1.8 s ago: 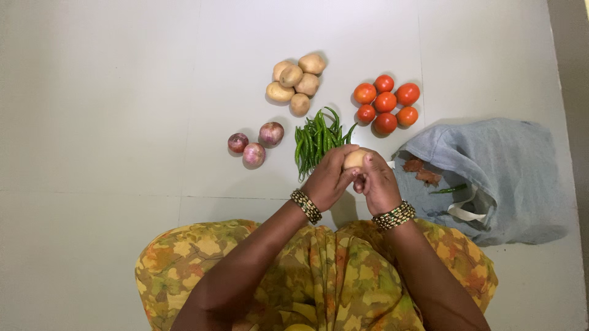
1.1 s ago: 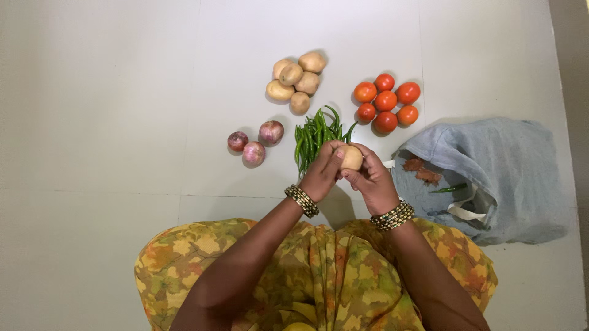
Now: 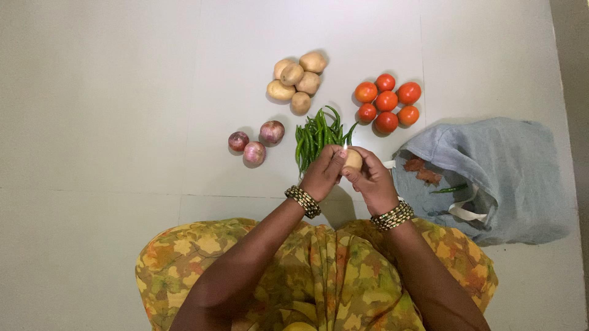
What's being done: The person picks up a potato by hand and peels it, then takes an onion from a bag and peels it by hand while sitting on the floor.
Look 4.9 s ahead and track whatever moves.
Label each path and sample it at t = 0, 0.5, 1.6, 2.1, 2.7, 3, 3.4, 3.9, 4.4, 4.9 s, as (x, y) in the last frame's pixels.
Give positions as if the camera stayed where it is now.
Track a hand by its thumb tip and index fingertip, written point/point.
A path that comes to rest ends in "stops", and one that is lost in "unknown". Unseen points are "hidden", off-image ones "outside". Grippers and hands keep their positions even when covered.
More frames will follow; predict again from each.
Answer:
left hand: (344, 153)/(344, 156) (340, 152)/(341, 154) (345, 154)/(345, 147) (352, 161)/(349, 145) (346, 155)/(348, 147) (341, 150)/(344, 149) (351, 161)/(348, 145) (346, 154)/(346, 147) (340, 150)/(343, 147) (356, 170)/(353, 148)
right hand: (344, 171)/(348, 150) (341, 173)/(347, 148) (349, 172)/(352, 147) (370, 153)/(354, 150) (350, 167)/(351, 148) (343, 174)/(349, 145) (374, 151)/(353, 146) (349, 169)/(350, 149) (344, 171)/(348, 146) (374, 148)/(353, 156)

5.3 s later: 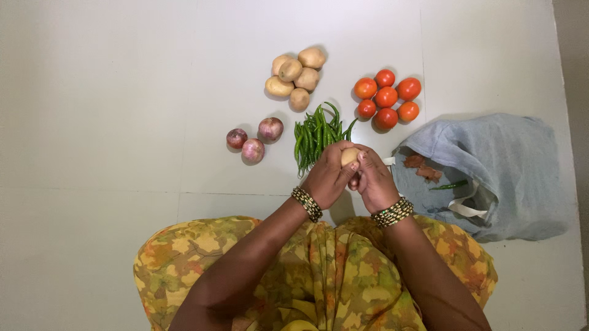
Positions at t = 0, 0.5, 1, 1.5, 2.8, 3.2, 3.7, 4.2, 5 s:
round tan potato: (352, 158) (343, 162) (350, 153) (340, 87) (332, 82) stops
left hand: (355, 163)/(350, 144) (332, 148)/(338, 155) (352, 156)/(350, 142) (330, 136)/(320, 119) (324, 140)/(314, 125) (315, 158)/(306, 143) (316, 164)/(308, 149) (326, 167)/(317, 154) (331, 170)/(325, 157)
right hand: (365, 152)/(349, 150) (339, 174)/(343, 149) (362, 156)/(356, 144) (338, 94)/(355, 79) (445, 188)/(450, 185) (460, 182)/(471, 181) (452, 174)/(463, 171) (445, 190)/(463, 184) (432, 192)/(454, 182)

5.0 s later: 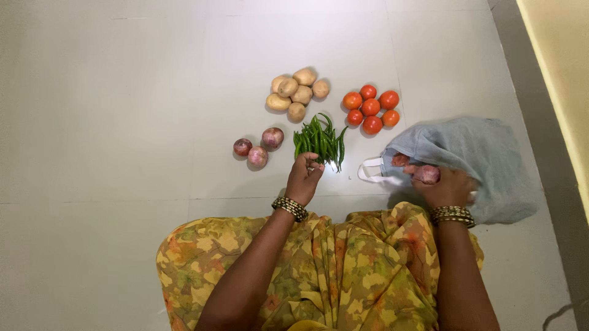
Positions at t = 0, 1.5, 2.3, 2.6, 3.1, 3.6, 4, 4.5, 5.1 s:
large red onion: (426, 176) (312, 144) (341, 159) (339, 159) (350, 165) (340, 162) (322, 144) (317, 146) (340, 163)
left hand: (323, 168)/(316, 157) (313, 141)/(312, 135) (343, 161)/(337, 147) (330, 151)/(338, 152) (350, 175)/(347, 152) (343, 165)/(339, 149) (324, 144)/(318, 134) (318, 143)/(315, 136) (343, 167)/(337, 147)
right hand: (415, 183)/(433, 173) (403, 182)/(406, 172) (354, 155)/(342, 152) (341, 166)/(347, 145) (369, 153)/(343, 163) (360, 154)/(344, 158) (468, 177)/(463, 173) (528, 269)/(525, 272) (357, 145)/(341, 153)

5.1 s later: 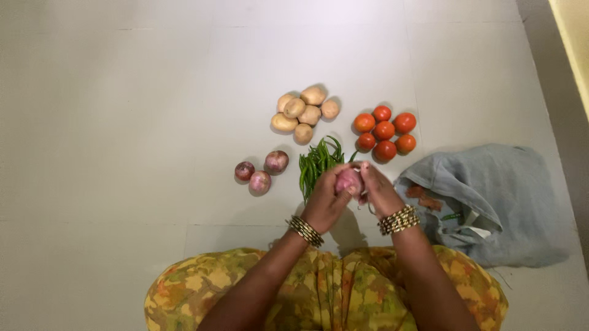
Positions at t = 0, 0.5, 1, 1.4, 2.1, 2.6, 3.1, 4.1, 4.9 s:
left hand: (352, 189)/(347, 167) (344, 178)/(342, 168) (338, 171)/(342, 167) (361, 197)/(355, 170) (336, 172)/(340, 170) (341, 176)/(339, 165) (355, 188)/(342, 163) (352, 186)/(347, 165) (341, 173)/(344, 165)
right hand: (367, 164)/(350, 170) (353, 178)/(347, 175) (340, 189)/(346, 165) (368, 173)/(348, 188) (336, 199)/(344, 171) (345, 184)/(346, 168) (367, 171)/(344, 182) (369, 170)/(341, 177) (349, 188)/(347, 166)

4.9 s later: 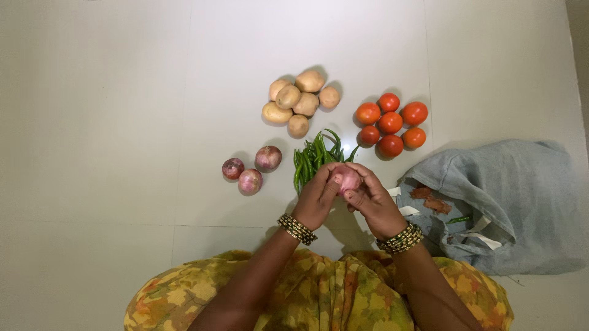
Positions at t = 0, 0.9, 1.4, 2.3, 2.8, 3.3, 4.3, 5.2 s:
left hand: (339, 176)/(344, 167) (355, 193)/(345, 164) (337, 175)/(340, 165) (355, 204)/(357, 171) (343, 180)/(343, 163) (330, 169)/(337, 175) (352, 188)/(342, 164) (340, 178)/(334, 164)
right hand: (348, 193)/(347, 166) (364, 173)/(349, 177) (338, 200)/(344, 164) (375, 168)/(350, 182) (352, 184)/(344, 170) (335, 200)/(339, 166) (368, 172)/(344, 174) (351, 178)/(335, 169)

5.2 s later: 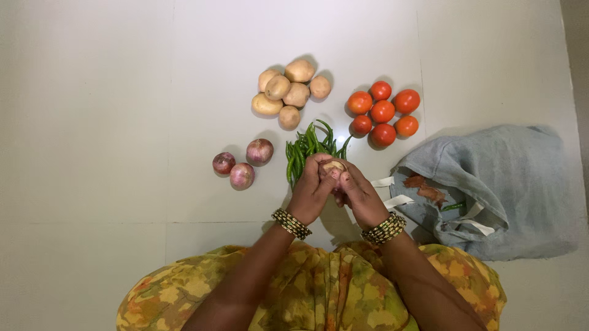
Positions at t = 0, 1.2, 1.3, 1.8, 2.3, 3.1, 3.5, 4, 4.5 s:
large red onion: (332, 171) (335, 171) (335, 171) (343, 171) (339, 172) (346, 175) (342, 173) (342, 172) (345, 177)
left hand: (334, 173)/(329, 159) (332, 169)/(329, 154) (333, 169)/(330, 155) (345, 183)/(340, 159) (336, 172)/(335, 155) (352, 193)/(341, 157) (337, 172)/(337, 157) (334, 167)/(337, 156) (345, 182)/(346, 157)
right hand: (346, 172)/(330, 164) (337, 183)/(337, 155) (338, 181)/(338, 155) (367, 158)/(339, 169) (345, 174)/(339, 158) (363, 162)/(341, 170) (347, 171)/(336, 167) (336, 187)/(339, 160) (357, 165)/(339, 161)

